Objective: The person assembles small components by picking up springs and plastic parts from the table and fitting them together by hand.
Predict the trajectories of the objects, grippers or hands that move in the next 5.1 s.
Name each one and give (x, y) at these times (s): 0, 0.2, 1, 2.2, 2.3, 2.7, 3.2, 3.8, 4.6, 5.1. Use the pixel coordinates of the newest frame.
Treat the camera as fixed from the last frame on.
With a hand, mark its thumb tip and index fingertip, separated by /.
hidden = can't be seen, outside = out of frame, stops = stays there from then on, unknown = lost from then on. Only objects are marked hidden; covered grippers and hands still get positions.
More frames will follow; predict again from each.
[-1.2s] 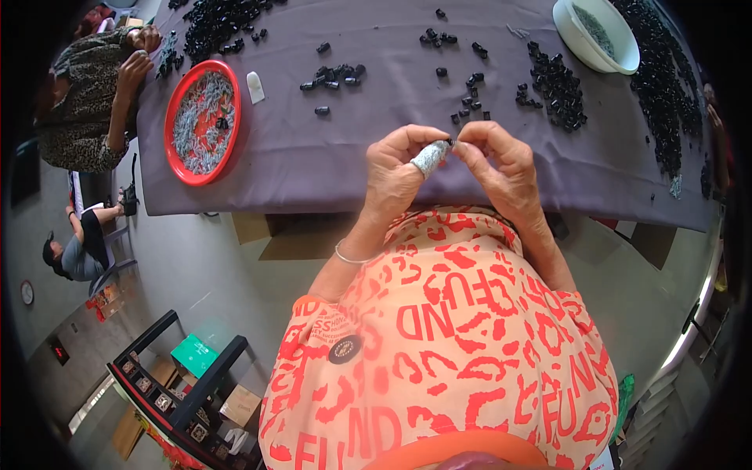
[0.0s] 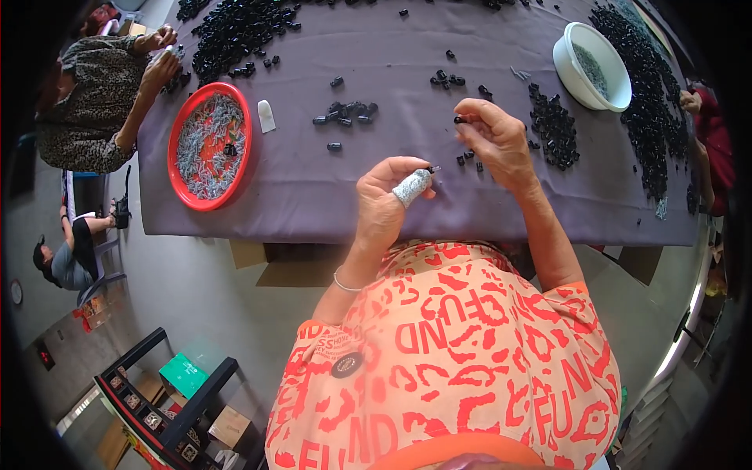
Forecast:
black plastic part with spring: (431, 169) (437, 167) (466, 181) (468, 195) (466, 195) (463, 195) (456, 192) hidden hidden hidden
black plastic cap: (459, 120) (471, 135) (498, 181) (481, 197) (478, 199) (473, 195) (462, 191) hidden hidden hidden
left hand: (421, 175)/(423, 164) (429, 175)/(429, 163) (458, 189)/(459, 173) (461, 210)/(463, 194) (458, 210)/(461, 192) (456, 210)/(457, 191) (452, 207)/(452, 190) (433, 193)/(437, 181) (441, 184)/(435, 182) (435, 187)/(428, 186)
right hand: (459, 127)/(457, 113) (470, 143)/(465, 127) (496, 185)/(497, 170) (485, 201)/(485, 187) (485, 200)/(483, 186) (479, 199)/(476, 184) (466, 200)/(465, 187) (454, 187)/(448, 178) (448, 188)/(448, 173) (444, 197)/(446, 183)

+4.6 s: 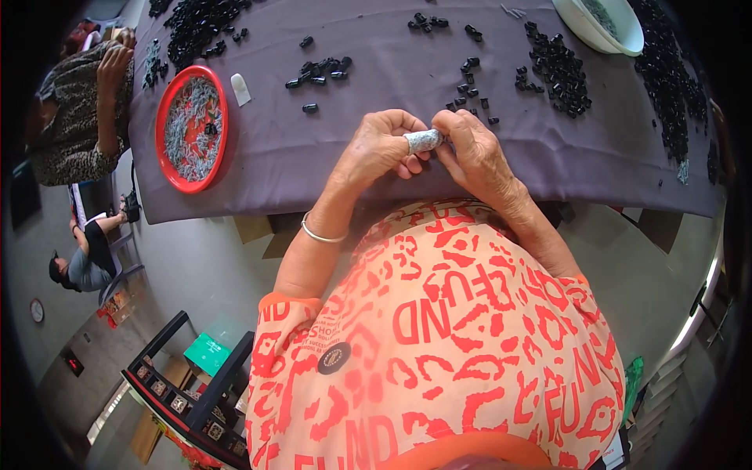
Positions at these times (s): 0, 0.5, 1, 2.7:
left hand: (432, 137)/(426, 135) (426, 140)/(419, 140) (427, 143)/(422, 141) (422, 87)/(422, 87)
right hand: (442, 140)/(437, 123) (439, 151)/(438, 134) (436, 150)/(438, 139) (497, 49)/(499, 36)

